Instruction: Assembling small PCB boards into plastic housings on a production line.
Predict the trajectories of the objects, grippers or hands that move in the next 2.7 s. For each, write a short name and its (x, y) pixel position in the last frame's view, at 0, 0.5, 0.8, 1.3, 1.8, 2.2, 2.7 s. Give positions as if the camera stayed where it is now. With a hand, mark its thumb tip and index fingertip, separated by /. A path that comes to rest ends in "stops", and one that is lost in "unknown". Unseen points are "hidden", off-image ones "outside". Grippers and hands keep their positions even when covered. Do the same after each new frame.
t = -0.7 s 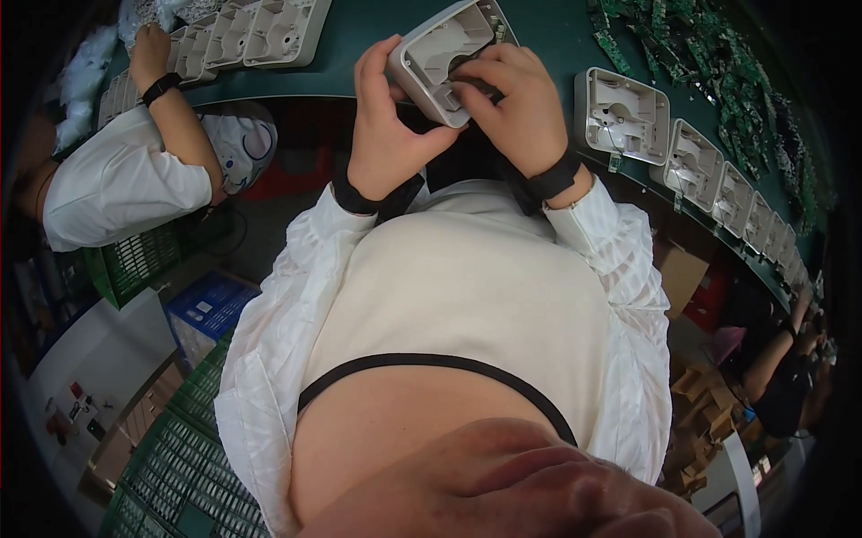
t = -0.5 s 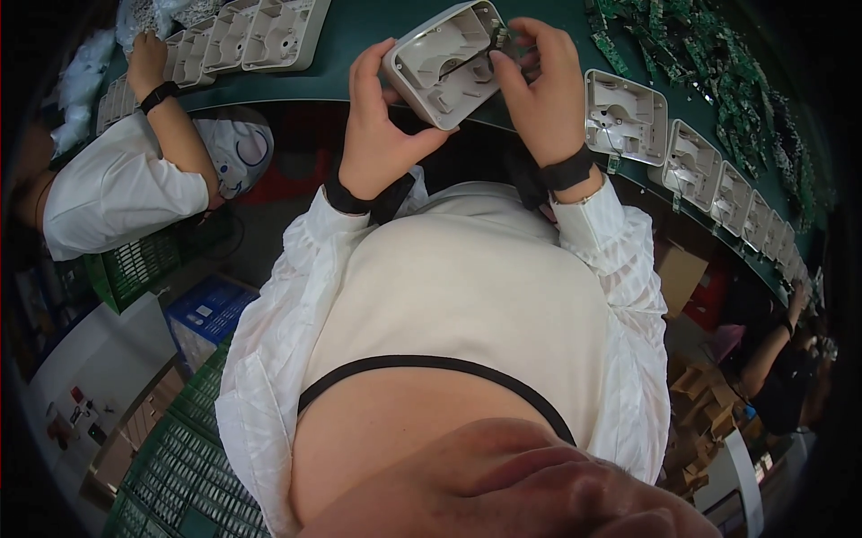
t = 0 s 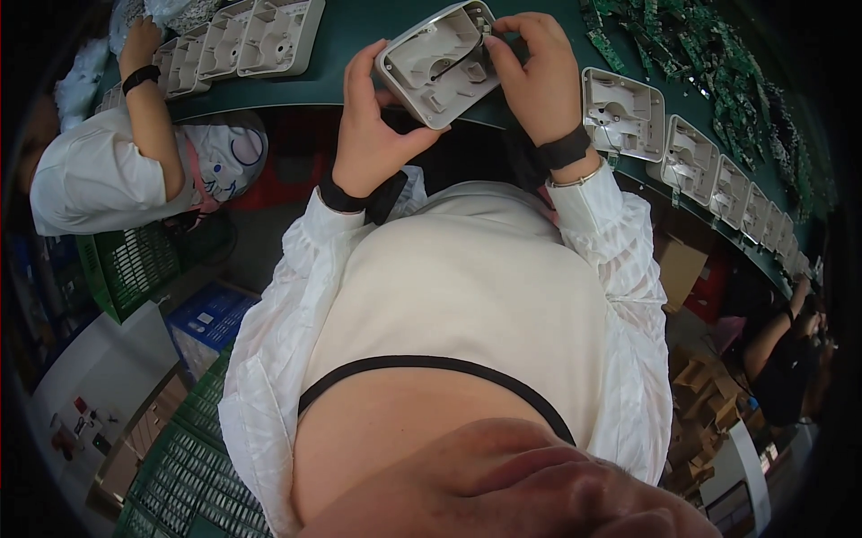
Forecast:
white plastic housing: (439, 63) (456, 51) (462, 45) (472, 44) (537, 62) (547, 70) (562, 73)
small green circuit board with wire: (486, 32) (476, 73) (469, 98) (472, 107) (495, 111) (507, 118) (521, 116)
left hand: (445, 127)/(384, 45) (453, 112)/(396, 38) (455, 109)/(403, 30) (454, 110)/(420, 25) (475, 103)/(474, 52) (479, 109)/(483, 65) (485, 113)/(492, 66)
right hand: (490, 40)/(495, 20) (485, 99)/(480, 76) (481, 116)/(480, 99) (480, 100)/(480, 88) (517, 108)/(511, 104) (526, 119)/(524, 114) (535, 126)/(534, 109)

